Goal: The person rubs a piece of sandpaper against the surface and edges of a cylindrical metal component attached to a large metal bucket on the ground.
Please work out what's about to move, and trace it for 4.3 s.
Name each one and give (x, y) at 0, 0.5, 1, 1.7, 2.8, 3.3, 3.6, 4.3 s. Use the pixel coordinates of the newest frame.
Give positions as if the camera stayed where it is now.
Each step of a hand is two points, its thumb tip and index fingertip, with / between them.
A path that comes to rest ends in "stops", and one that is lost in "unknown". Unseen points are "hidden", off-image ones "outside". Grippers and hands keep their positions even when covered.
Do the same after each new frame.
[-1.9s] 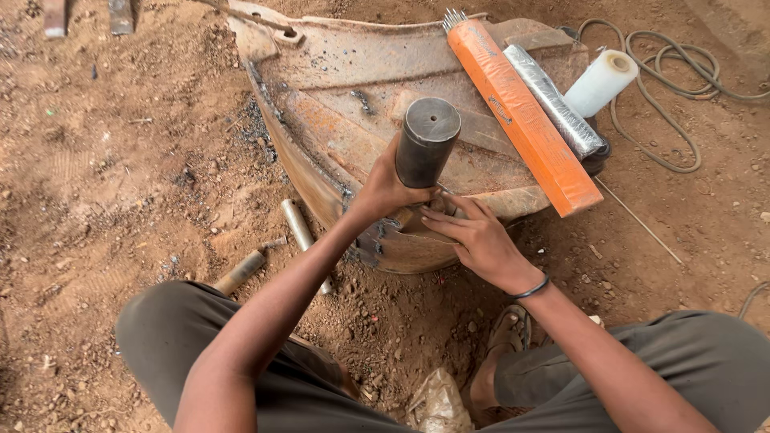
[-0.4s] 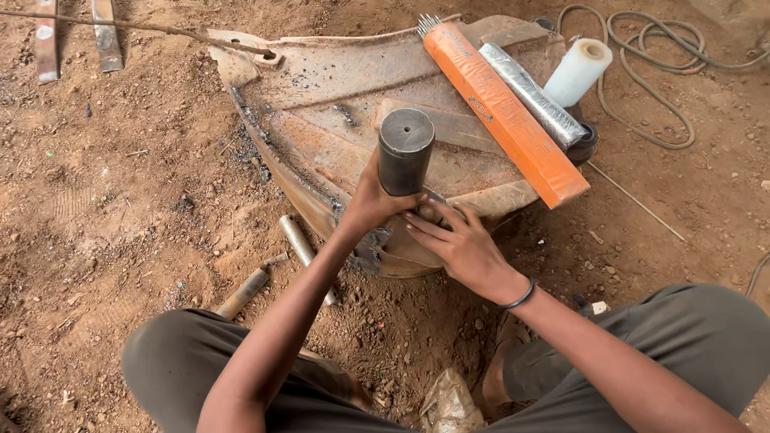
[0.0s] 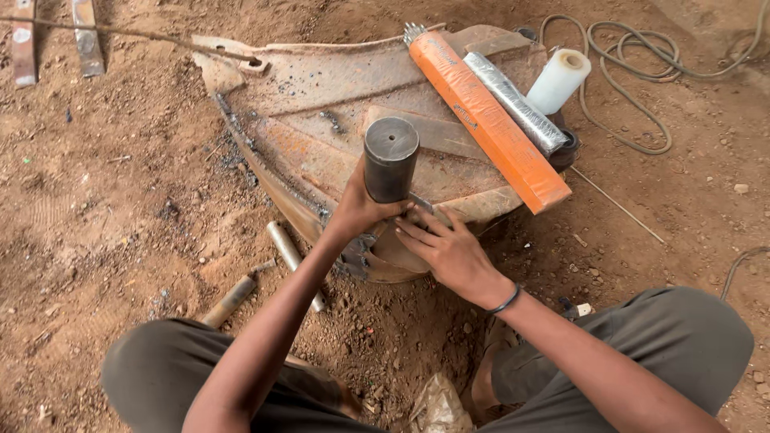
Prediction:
reddish-brown sandpaper piece: (402, 244) (410, 249) (405, 241) (408, 247) (412, 241) (412, 236) (409, 233) (408, 228)
right hand: (429, 250)/(401, 230) (442, 257)/(412, 236) (432, 264)/(408, 236) (431, 260)/(406, 238) (434, 257)/(413, 229) stops

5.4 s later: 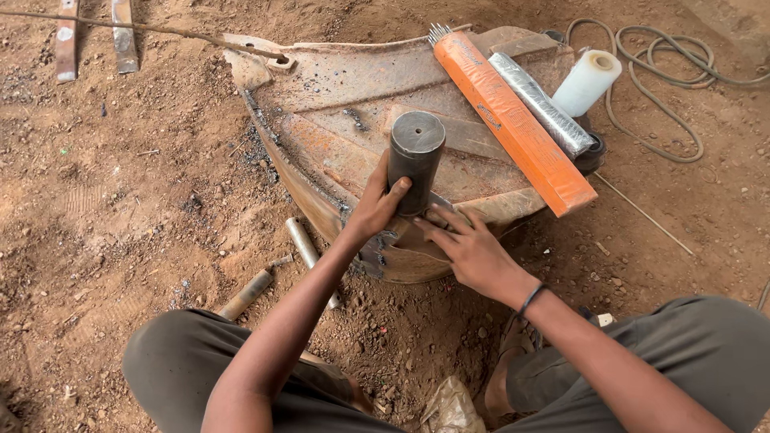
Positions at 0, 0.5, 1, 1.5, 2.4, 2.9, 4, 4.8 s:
reddish-brown sandpaper piece: (419, 236) (417, 239) (419, 240) (422, 236) (422, 233) (421, 237) (425, 234) (408, 317)
right hand: (452, 249)/(419, 218) (442, 247)/(418, 230) (445, 246)/(421, 234) (462, 238)/(424, 221) (446, 234)/(420, 219) (440, 235)/(416, 223) (442, 238)/(419, 218) (431, 316)/(409, 310)

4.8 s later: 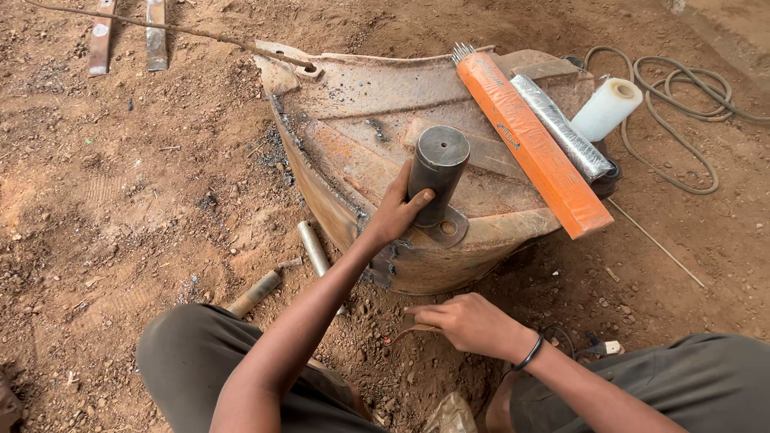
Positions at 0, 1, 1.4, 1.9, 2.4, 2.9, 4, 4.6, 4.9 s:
reddish-brown sandpaper piece: (417, 325) (452, 228) (457, 228) (458, 233) (458, 234) (459, 221) (461, 233) (451, 246) (447, 252)
right hand: (441, 326)/(419, 319) (477, 237)/(457, 218) (481, 237)/(458, 223) (471, 239)/(451, 231) (469, 246)/(454, 232) (475, 231)/(463, 219) (477, 247)/(461, 232) (475, 260)/(457, 249) (478, 268)/(457, 251)

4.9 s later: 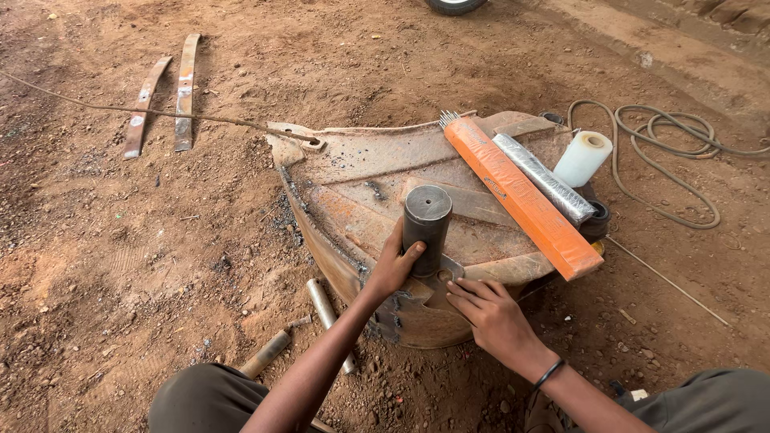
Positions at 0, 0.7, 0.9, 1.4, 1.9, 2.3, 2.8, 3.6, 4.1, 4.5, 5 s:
reddish-brown sandpaper piece: (446, 298) (446, 301) (447, 290) (430, 291) (438, 265) (431, 265) (429, 257) (407, 215) (418, 225) (435, 223) (487, 184)
right hand: (478, 312)/(456, 297) (465, 315)/(450, 300) (474, 304)/(451, 287) (459, 300)/(425, 289) (451, 273)/(436, 257) (447, 270)/(429, 254) (445, 262)/(425, 246) (425, 226)/(402, 202) (436, 233)/(410, 219) (455, 233)/(436, 218) (486, 185)/(473, 177)

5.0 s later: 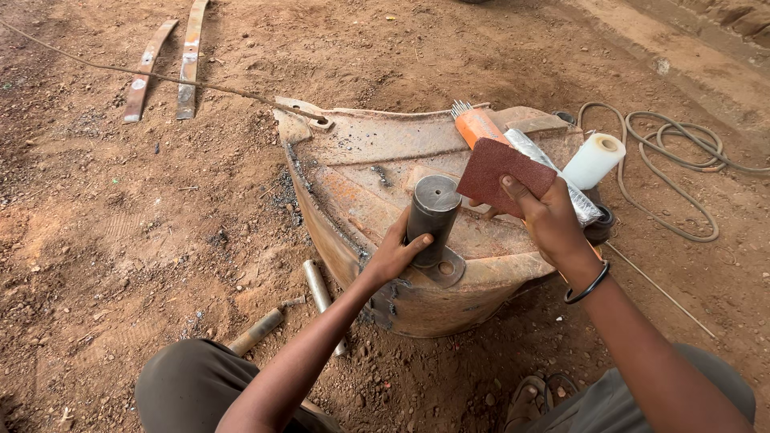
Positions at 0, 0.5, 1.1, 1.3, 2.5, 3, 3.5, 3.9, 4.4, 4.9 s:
reddish-brown sandpaper piece: (503, 178) (503, 179) (477, 247) (476, 249) (460, 269) (457, 268) (461, 259) (462, 251) (461, 259) (463, 259)
right hand: (503, 179)/(490, 169) (506, 177)/(496, 173) (477, 248)/(481, 240) (474, 252)/(471, 245) (478, 283)/(445, 261) (463, 290)/(452, 249) (461, 270)/(451, 238) (463, 273)/(453, 239) (462, 286)/(452, 248) (460, 286)/(452, 245)

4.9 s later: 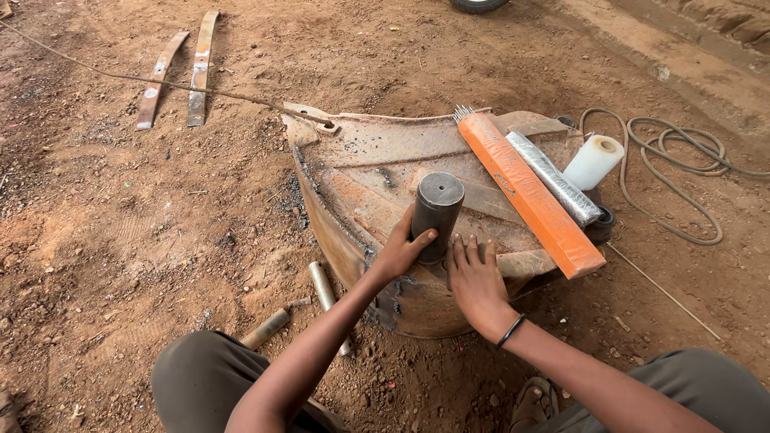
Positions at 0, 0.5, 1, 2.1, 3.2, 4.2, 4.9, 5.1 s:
reddish-brown sandpaper piece: (464, 255) (463, 259) (461, 247) (470, 247) (495, 224) (466, 249) (446, 277) (450, 273)
right hand: (462, 281)/(454, 242) (471, 279)/(457, 242) (461, 265)/(451, 234) (479, 258)/(452, 232) (494, 238)/(490, 221) (481, 278)/(472, 239) (478, 290)/(452, 280) (483, 284)/(462, 279)

